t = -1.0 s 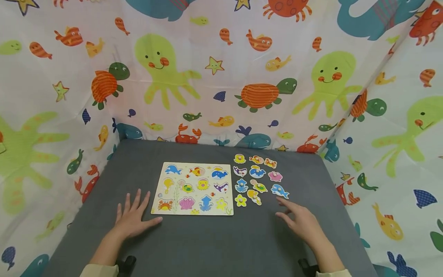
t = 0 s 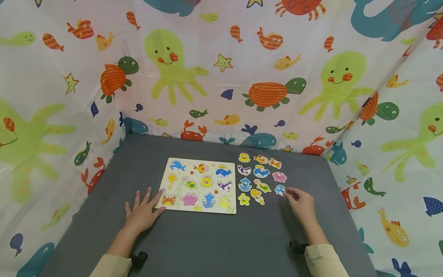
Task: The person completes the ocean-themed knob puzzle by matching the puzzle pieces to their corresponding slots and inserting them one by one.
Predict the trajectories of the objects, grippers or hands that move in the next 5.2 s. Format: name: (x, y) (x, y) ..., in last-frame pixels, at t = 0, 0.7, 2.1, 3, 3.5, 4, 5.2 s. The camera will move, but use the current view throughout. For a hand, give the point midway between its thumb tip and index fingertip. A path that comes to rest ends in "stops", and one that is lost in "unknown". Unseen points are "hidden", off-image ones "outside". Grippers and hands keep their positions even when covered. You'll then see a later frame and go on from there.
light blue dolphin puzzle piece: (281, 190) (280, 190) (258, 175) (231, 170) (219, 167) (205, 162) (179, 161)
right hand: (285, 191) (283, 189) (262, 175) (235, 169) (222, 166) (208, 161) (182, 160)

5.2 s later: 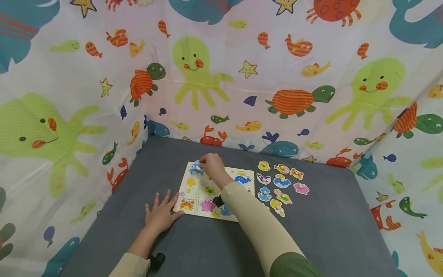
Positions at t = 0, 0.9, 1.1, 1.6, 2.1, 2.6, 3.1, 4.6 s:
right hand: (201, 164) (197, 168) (198, 169) (197, 168) (197, 168) (197, 170) (206, 169) (281, 163)

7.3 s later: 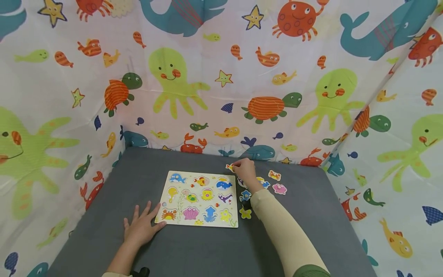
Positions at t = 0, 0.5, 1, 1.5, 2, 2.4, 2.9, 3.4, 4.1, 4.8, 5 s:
orange and yellow fish puzzle piece: (232, 167) (218, 169) (208, 173) (202, 178) stops
right hand: (234, 166) (221, 168) (210, 171) (204, 176) (201, 179) (201, 179) (207, 172) (221, 167) (247, 168) (263, 179) (263, 181)

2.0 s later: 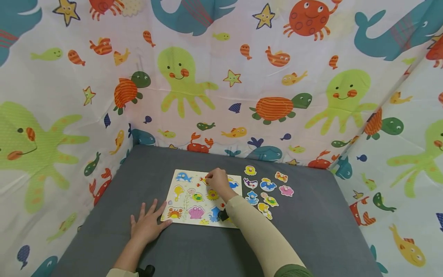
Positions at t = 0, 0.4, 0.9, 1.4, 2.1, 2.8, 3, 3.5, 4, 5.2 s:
blue whale puzzle piece with yellow spout: (267, 185) (267, 185) (267, 185) (267, 185) (267, 185) (267, 185) (267, 183) (266, 180) (257, 177) (229, 181)
right hand: (207, 179) (207, 178) (213, 172) (228, 167) (254, 168) (269, 180) (269, 182) (267, 177) (258, 175) (232, 177)

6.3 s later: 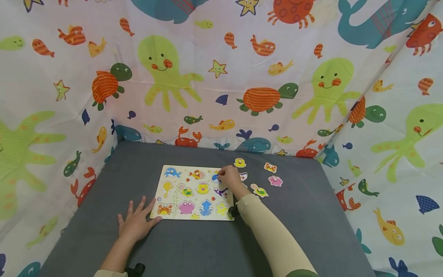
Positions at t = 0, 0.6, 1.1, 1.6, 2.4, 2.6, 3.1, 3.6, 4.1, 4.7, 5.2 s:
yellow seahorse puzzle piece: (254, 200) (254, 200) (254, 200) (254, 200) (254, 200) (254, 200) (255, 201) (254, 197) (244, 188) (225, 184) (207, 182)
right hand: (219, 176) (222, 173) (232, 167) (248, 169) (256, 193) (257, 197) (255, 201) (254, 194) (243, 186) (225, 180) (207, 178)

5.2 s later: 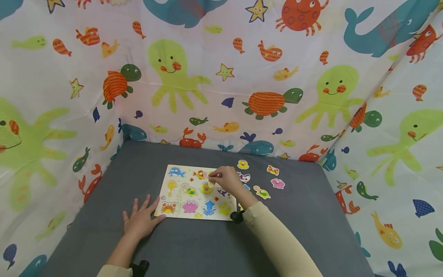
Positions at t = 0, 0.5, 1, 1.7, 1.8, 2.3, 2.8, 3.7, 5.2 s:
yellow seahorse puzzle piece: (211, 182) (198, 183) (185, 186) (172, 189) stops
right hand: (211, 178) (197, 179) (184, 181) (173, 185) (173, 185) (171, 186) (171, 187) (181, 179) (239, 174)

